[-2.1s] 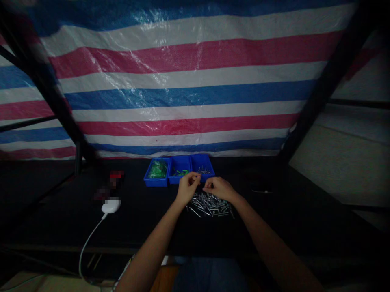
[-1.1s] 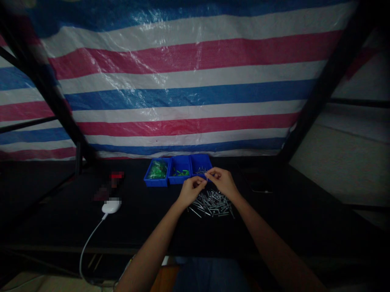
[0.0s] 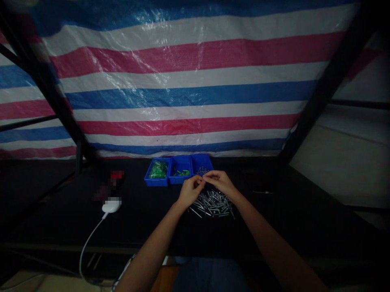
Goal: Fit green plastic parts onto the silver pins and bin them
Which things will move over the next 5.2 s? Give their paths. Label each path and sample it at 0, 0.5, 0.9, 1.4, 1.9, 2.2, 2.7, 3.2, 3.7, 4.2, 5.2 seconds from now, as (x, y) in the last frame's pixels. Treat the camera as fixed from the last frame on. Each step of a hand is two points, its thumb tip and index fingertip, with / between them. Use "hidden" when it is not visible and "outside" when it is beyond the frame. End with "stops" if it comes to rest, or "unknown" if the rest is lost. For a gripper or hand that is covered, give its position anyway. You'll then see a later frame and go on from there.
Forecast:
left hand: (205, 182)/(206, 184) (205, 179)/(204, 180) (203, 177)/(202, 176) (201, 175)/(203, 174) unknown

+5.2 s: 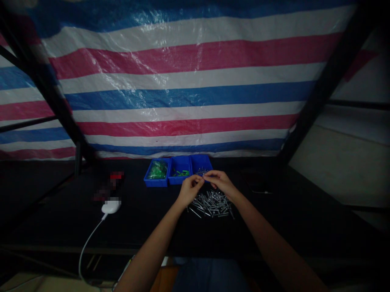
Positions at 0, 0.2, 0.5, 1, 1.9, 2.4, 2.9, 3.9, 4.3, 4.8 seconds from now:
silver pin: (204, 178) (206, 173) (209, 172) hidden hidden hidden hidden hidden hidden hidden
silver pin: hidden hidden hidden hidden hidden (209, 192) (207, 181) (207, 180) (206, 177) (203, 173)
left hand: (205, 181)/(205, 182) (204, 181)/(204, 182) (204, 181)/(204, 183) (204, 181)/(204, 183) (204, 181)/(204, 183) (204, 181)/(204, 183) (207, 184)/(207, 185) (208, 185)/(207, 186) (206, 182)/(205, 183) (199, 175)/(198, 175)
right hand: (205, 177)/(204, 177) (207, 174)/(207, 174) (212, 173)/(210, 172) (213, 174)/(212, 174) (211, 192)/(213, 192) (211, 193)/(211, 193) (207, 178)/(207, 179) (208, 175)/(207, 176) (210, 172)/(209, 174) (208, 176)/(207, 176)

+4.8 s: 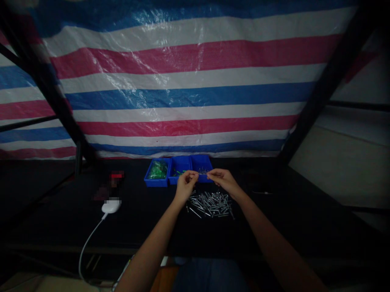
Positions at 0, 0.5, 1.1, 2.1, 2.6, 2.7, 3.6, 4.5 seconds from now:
silver pin: (203, 174) (201, 175) (200, 181) (203, 181) (204, 178) (204, 176) (211, 169) (207, 172)
left hand: (199, 175)/(199, 176) (199, 175)/(198, 174) (201, 177)/(201, 178) (205, 181)/(203, 180) (203, 180)/(202, 180) (204, 181)/(202, 181) (204, 185)/(205, 184) (206, 189)/(206, 188)
right hand: (208, 176)/(207, 176) (207, 179)/(206, 179) (201, 187)/(203, 188) (203, 184)/(204, 185) (206, 180)/(204, 178) (207, 178)/(205, 176) (215, 169)/(214, 169) (210, 171)/(210, 173)

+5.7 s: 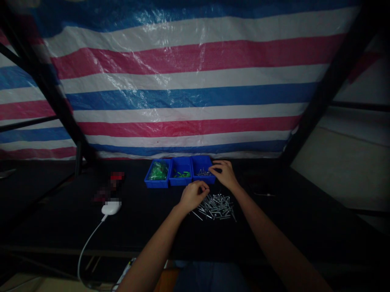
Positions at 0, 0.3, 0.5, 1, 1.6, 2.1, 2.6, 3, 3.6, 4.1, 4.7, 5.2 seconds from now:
silver pin: hidden hidden hidden hidden (219, 192) (211, 179) (206, 179) (205, 173) (205, 175) (203, 174) (200, 180) (200, 179)
left hand: (207, 191)/(209, 190) (206, 190)/(207, 189) (205, 194)/(205, 191) (205, 191)/(204, 190) (205, 191)/(205, 190) (209, 186)/(208, 187) (205, 180)/(205, 187) (204, 178)/(205, 181) (207, 181)/(206, 183) (201, 176)/(201, 177) stops
right hand: (210, 169)/(210, 169) (215, 165)/(214, 165) (219, 163)/(218, 163) (222, 182)/(221, 182) (221, 193)/(221, 193) (214, 182)/(214, 181) (208, 180)/(208, 180) (208, 173)/(206, 172) (208, 171)/(205, 173) (209, 174)/(208, 178) (201, 187)/(202, 190) (201, 185)/(203, 188)

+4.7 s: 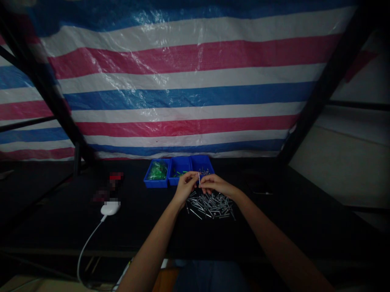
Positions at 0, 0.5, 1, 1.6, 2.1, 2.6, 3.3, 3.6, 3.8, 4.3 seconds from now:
silver pin: (199, 179) (199, 178) (204, 173) (204, 173) (203, 175) (201, 180) (202, 176) (202, 178) (203, 179) (211, 168)
left hand: (200, 175)/(201, 175) (198, 174)/(200, 175) (200, 175)/(200, 175) (199, 176)/(199, 175) (200, 176)/(199, 175) (200, 176)/(201, 176) (203, 180)/(202, 179) (204, 182)/(203, 181) (204, 183)/(204, 182) (207, 186)/(207, 187)
right hand: (200, 186)/(201, 189) (200, 184)/(202, 187) (210, 174)/(210, 176) (210, 174)/(210, 176) (209, 178)/(209, 180) (204, 184)/(205, 185) (204, 177)/(204, 177) (204, 179)/(203, 178) (205, 179)/(205, 179) (214, 166)/(213, 166)

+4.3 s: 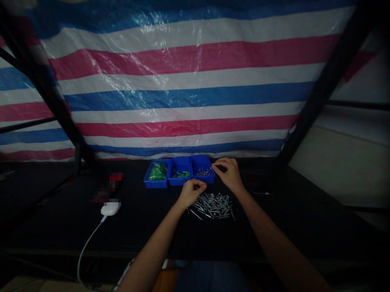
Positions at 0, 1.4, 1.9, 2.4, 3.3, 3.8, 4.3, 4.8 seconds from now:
left hand: (206, 186)/(207, 187) (207, 186)/(207, 186) (203, 167)/(202, 165) (205, 169)/(208, 168) (207, 170)/(212, 165) (200, 162)/(203, 157) (188, 171)/(190, 170) (189, 173)/(191, 172)
right hand: (214, 166)/(213, 166) (210, 168)/(210, 169) (211, 169)/(210, 170) (209, 171)/(209, 172) (209, 170)/(209, 171) (218, 172)/(215, 172) (223, 194)/(220, 192) (220, 192)/(219, 192)

